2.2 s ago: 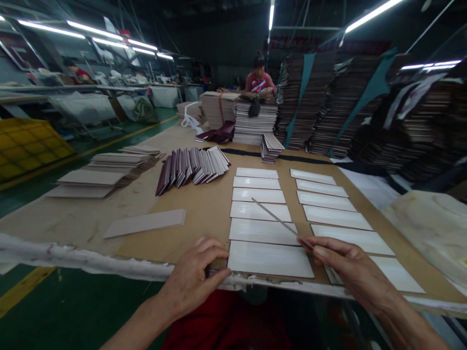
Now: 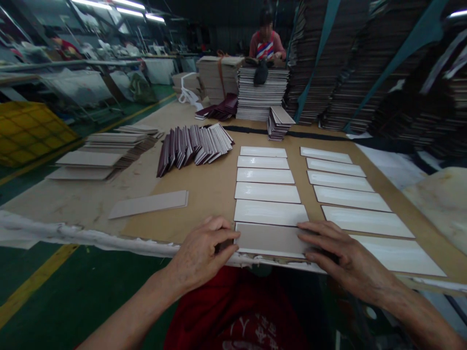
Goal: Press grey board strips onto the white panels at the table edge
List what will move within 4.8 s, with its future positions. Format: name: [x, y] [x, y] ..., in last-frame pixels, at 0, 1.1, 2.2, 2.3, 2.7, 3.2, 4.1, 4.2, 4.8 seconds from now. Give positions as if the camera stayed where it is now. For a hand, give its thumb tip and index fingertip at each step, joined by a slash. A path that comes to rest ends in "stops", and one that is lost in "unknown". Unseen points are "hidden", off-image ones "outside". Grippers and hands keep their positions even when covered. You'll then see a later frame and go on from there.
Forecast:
right hand: [310, 251]/[296, 240] [312, 257]/[299, 242] [325, 251]/[311, 239] [324, 251]/[311, 239] [324, 250]/[311, 237] [324, 251]/[310, 232] [323, 249]/[311, 235] [323, 249]/[311, 235] [328, 249]/[310, 234]

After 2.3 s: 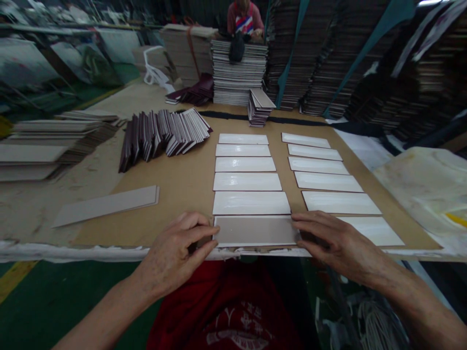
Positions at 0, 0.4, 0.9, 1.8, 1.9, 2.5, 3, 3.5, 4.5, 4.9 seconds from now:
left hand: [213, 241]/[221, 233] [213, 241]/[222, 233] [212, 242]/[222, 235] [213, 241]/[221, 236] [212, 242]/[221, 236] [214, 242]/[222, 235] [214, 242]/[222, 235] [214, 242]/[222, 234] [214, 241]/[217, 232] [226, 250]/[227, 234]
right hand: [303, 237]/[291, 226] [303, 236]/[291, 224] [303, 236]/[290, 220] [302, 235]/[291, 222] [302, 235]/[291, 222] [307, 235]/[290, 222] [308, 235]/[292, 225] [307, 237]/[294, 230] [317, 238]/[310, 230] [299, 271]/[293, 252]

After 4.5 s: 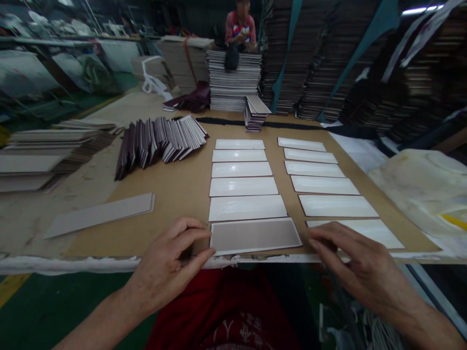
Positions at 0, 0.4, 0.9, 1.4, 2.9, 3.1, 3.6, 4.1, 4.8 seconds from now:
grey board strip: [255, 235] [257, 237] [266, 262] [267, 258] [258, 317] [258, 323] [258, 318] [263, 328] [268, 331]
glossy white panel: [255, 236] [257, 238] [265, 264] [266, 260] [257, 310] [257, 316] [258, 313] [262, 319] [268, 318]
left hand: [210, 249]/[213, 240] [222, 258]/[223, 241] [232, 296]/[230, 293] [241, 269]/[244, 264] [246, 257]/[289, 293] [239, 250]/[289, 300] [234, 246]/[287, 296] [245, 254]/[294, 321] [242, 261]/[298, 342]
right hand: [314, 244]/[306, 235] [296, 279]/[290, 259] [258, 277]/[245, 281] [259, 266]/[248, 278] [300, 273]/[294, 253] [290, 271]/[284, 255] [288, 277]/[284, 260] [292, 278]/[298, 290] [299, 291]/[306, 318]

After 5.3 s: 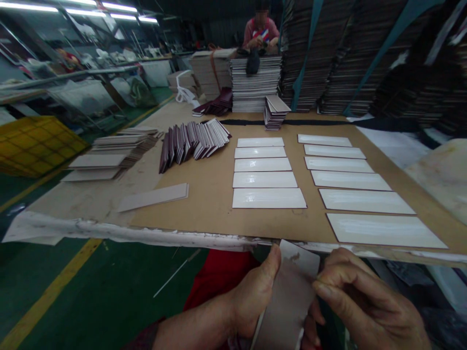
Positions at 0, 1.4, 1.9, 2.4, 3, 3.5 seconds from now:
grey board strip: [286, 306] [287, 308] [280, 329] [286, 308] [288, 305] [287, 302]
glossy white panel: [287, 295] [288, 297] [289, 297] [287, 303] stops
left hand: [265, 247]/[314, 322] [266, 241]/[325, 299] [277, 236]/[326, 276] [268, 240]/[332, 304] [267, 239]/[326, 302] [302, 283]/[323, 309]

